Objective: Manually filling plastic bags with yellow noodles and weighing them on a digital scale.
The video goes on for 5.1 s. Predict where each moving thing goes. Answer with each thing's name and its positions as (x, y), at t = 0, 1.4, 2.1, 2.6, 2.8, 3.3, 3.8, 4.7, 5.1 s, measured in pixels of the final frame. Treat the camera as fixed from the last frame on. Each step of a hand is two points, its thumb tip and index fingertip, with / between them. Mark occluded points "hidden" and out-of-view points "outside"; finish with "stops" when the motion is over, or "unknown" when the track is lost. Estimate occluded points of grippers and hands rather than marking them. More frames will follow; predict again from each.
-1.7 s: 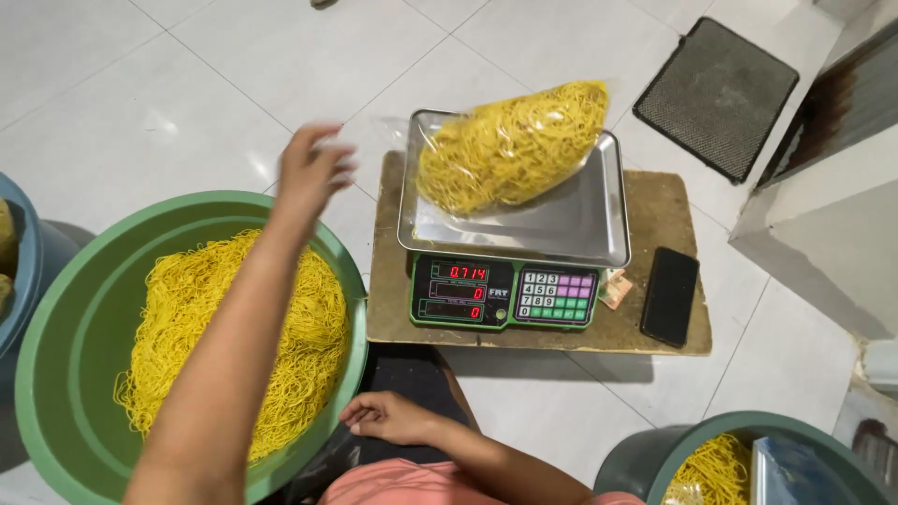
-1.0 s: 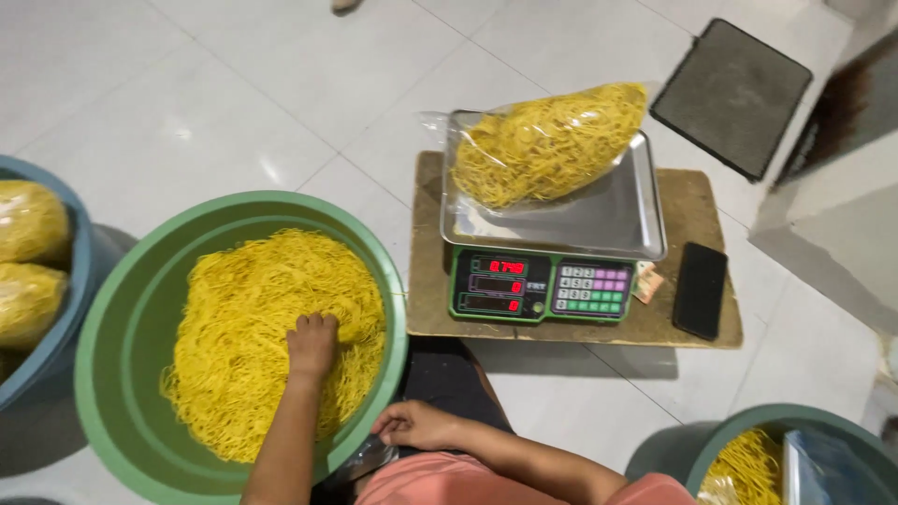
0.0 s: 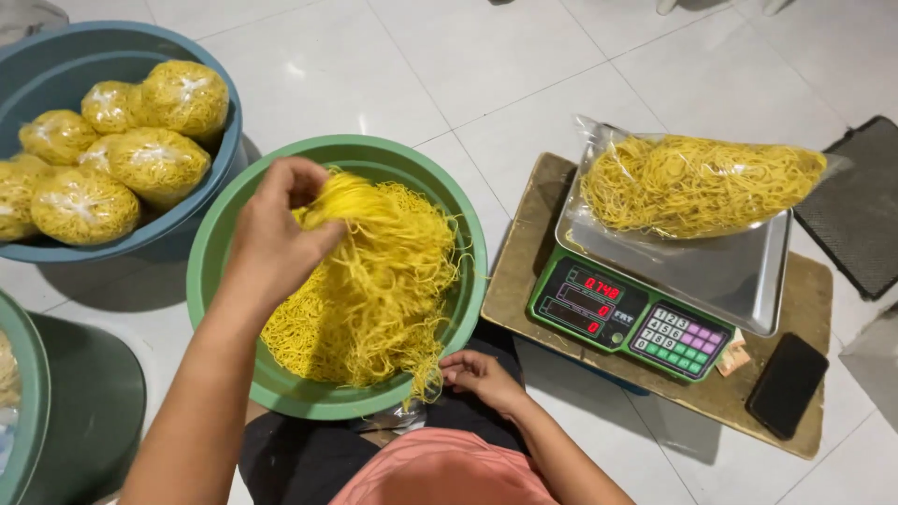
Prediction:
bunch of loose yellow noodles: (372, 260) (352, 289) (352, 289) (352, 289) (352, 289) (373, 300) (364, 279) (346, 293) (354, 294)
left hand: (331, 229)/(317, 188) (402, 395)/(402, 391) (391, 448)/(394, 441) (370, 379)/(372, 373) (372, 369)/(368, 373) (359, 363)/(358, 372) (356, 360)/(354, 371) (353, 364)/(352, 375) (358, 366)/(357, 369)
right hand: (452, 376)/(444, 366) (425, 389)/(420, 384) (416, 330)/(392, 315) (428, 308)/(422, 287) (411, 263)/(417, 236) (390, 318)/(400, 294) (373, 255)/(390, 197) (391, 229)/(380, 201) (365, 336)/(363, 294)

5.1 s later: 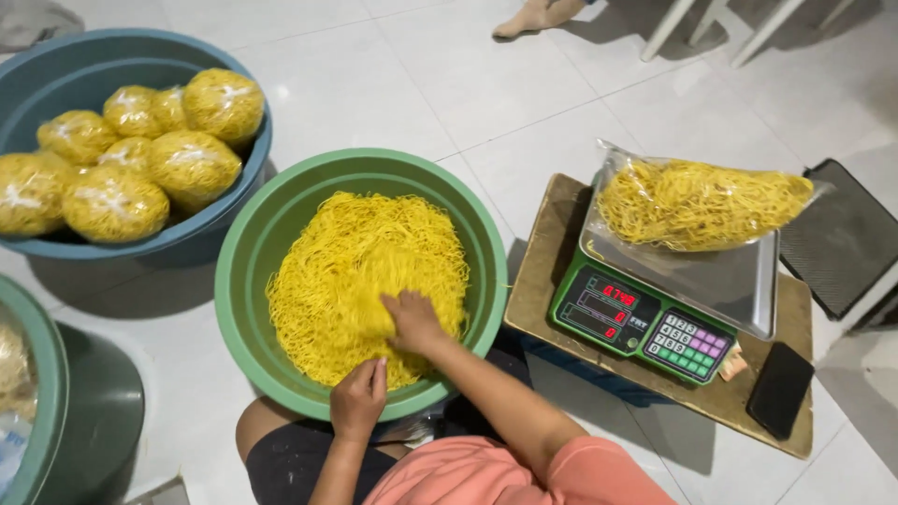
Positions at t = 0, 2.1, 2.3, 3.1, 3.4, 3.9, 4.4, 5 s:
bunch of loose yellow noodles: (382, 292) (405, 298) (374, 297) (418, 296) (415, 289) (426, 301) (416, 282) (384, 295)
right hand: (386, 335)/(383, 295) (493, 272)/(498, 245) (484, 277)/(481, 250) (431, 301)/(426, 269) (419, 307)/(411, 265) (433, 294)/(429, 256) (478, 243)/(480, 236) (441, 284)/(436, 253)

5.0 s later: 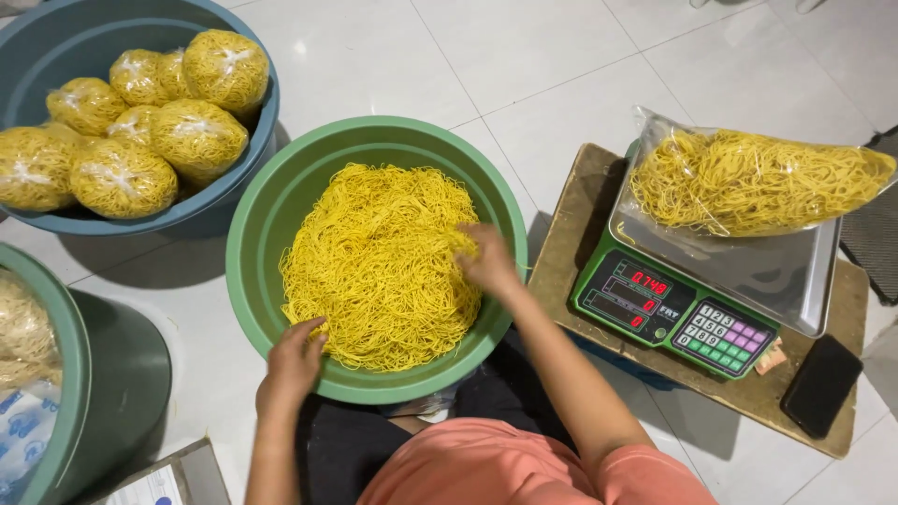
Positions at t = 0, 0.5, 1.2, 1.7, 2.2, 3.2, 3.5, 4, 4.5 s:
bunch of loose yellow noodles: (400, 267) (391, 292) (370, 271) (377, 300) (433, 224) (393, 292) (382, 318) (370, 276) (378, 285)
left hand: (323, 340)/(321, 321) (336, 346)/(338, 333) (310, 334)/(290, 307) (290, 339)/(254, 306) (291, 339)/(256, 305) (293, 344)/(261, 310) (292, 343)/(261, 308) (294, 344)/(263, 311) (322, 328)/(324, 308)
right hand: (458, 257)/(454, 224) (435, 307)/(406, 290) (408, 287)/(390, 230) (400, 322)/(381, 285) (446, 218)/(440, 181) (409, 330)/(392, 303) (402, 340)/(396, 301) (405, 274)/(394, 220) (447, 278)/(438, 256)

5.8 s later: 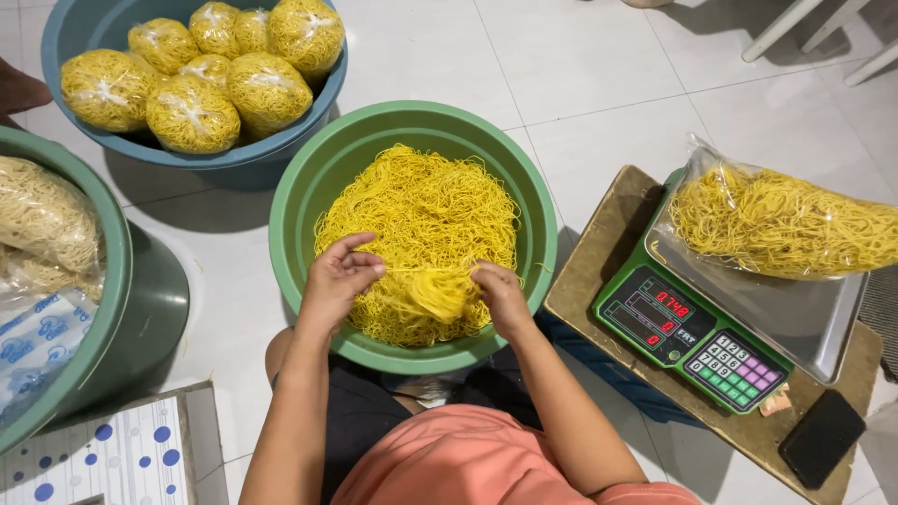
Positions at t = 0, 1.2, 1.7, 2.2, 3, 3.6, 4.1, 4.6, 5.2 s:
bunch of loose yellow noodles: (428, 290) (423, 290) (440, 283) (434, 293) (415, 275) (445, 289) (431, 292) (428, 303) (401, 281)
left hand: (385, 272)/(373, 236) (382, 277)/(377, 271) (442, 313)/(426, 272) (439, 307)/(433, 301) (348, 273)/(343, 266) (439, 304)/(438, 293) (409, 280)/(411, 274) (433, 309)/(428, 283) (301, 275)/(291, 262)
right hand: (475, 275)/(466, 272) (475, 293)/(480, 260) (440, 291)/(439, 284) (438, 292)/(445, 297) (485, 262)/(484, 248) (449, 288)/(454, 274) (455, 286)/(453, 279) (433, 295)/(431, 296) (569, 238)/(566, 239)

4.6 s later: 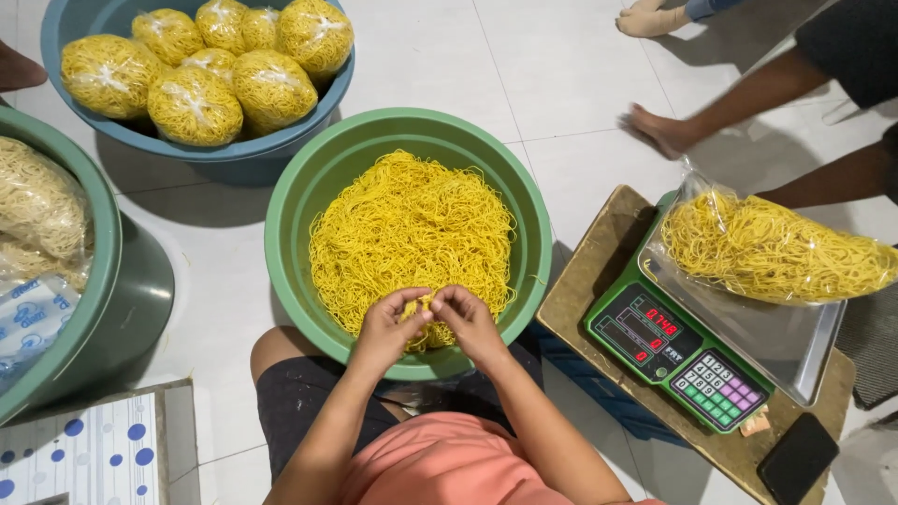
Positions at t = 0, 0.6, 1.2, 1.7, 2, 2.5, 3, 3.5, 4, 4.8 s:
bunch of loose yellow noodles: (428, 311) (402, 287) (417, 298) (437, 305) (438, 308) (439, 307) (439, 308) (405, 292) (415, 296) (437, 325)
left hand: (432, 317)/(429, 291) (302, 276)/(292, 263) (414, 299)/(406, 274) (434, 318)/(431, 288) (425, 296)/(420, 292) (434, 304)/(438, 302) (425, 298)/(435, 302) (328, 278)/(330, 276) (349, 278)/(352, 279) (435, 333)/(435, 335)
right hand: (433, 304)/(431, 305) (569, 255)/(567, 256) (457, 292)/(451, 282) (454, 295)/(453, 289) (453, 296)/(450, 290) (442, 308)/(440, 305) (451, 296)/(447, 297) (551, 263)/(549, 262) (510, 265)/(512, 266) (440, 324)/(441, 319)

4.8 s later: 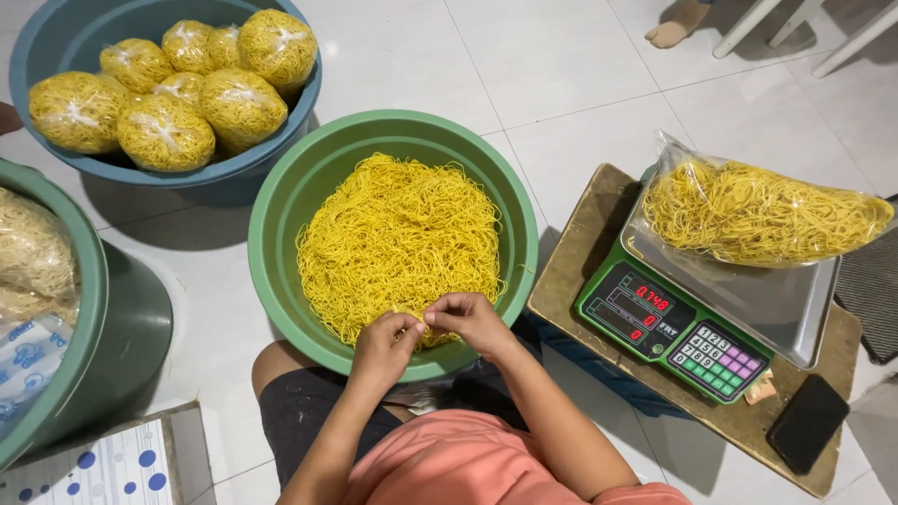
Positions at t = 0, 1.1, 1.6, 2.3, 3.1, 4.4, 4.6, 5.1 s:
bunch of loose yellow noodles: (422, 323) (372, 302) (394, 302) (412, 301) (390, 293) (407, 284) (423, 243) (437, 251)
left hand: (420, 331)/(421, 333) (301, 293)/(305, 295) (373, 292)/(371, 267) (398, 298)/(383, 272) (189, 280)/(194, 275) (359, 316)/(356, 296) (366, 311)/(364, 286) (414, 268)/(419, 263)
right hand: (425, 321)/(426, 316) (532, 247)/(529, 246) (416, 311)/(412, 302) (434, 279)/(436, 277) (569, 242)/(572, 243) (421, 249)/(429, 255) (447, 213)/(450, 195) (431, 223)/(434, 193)

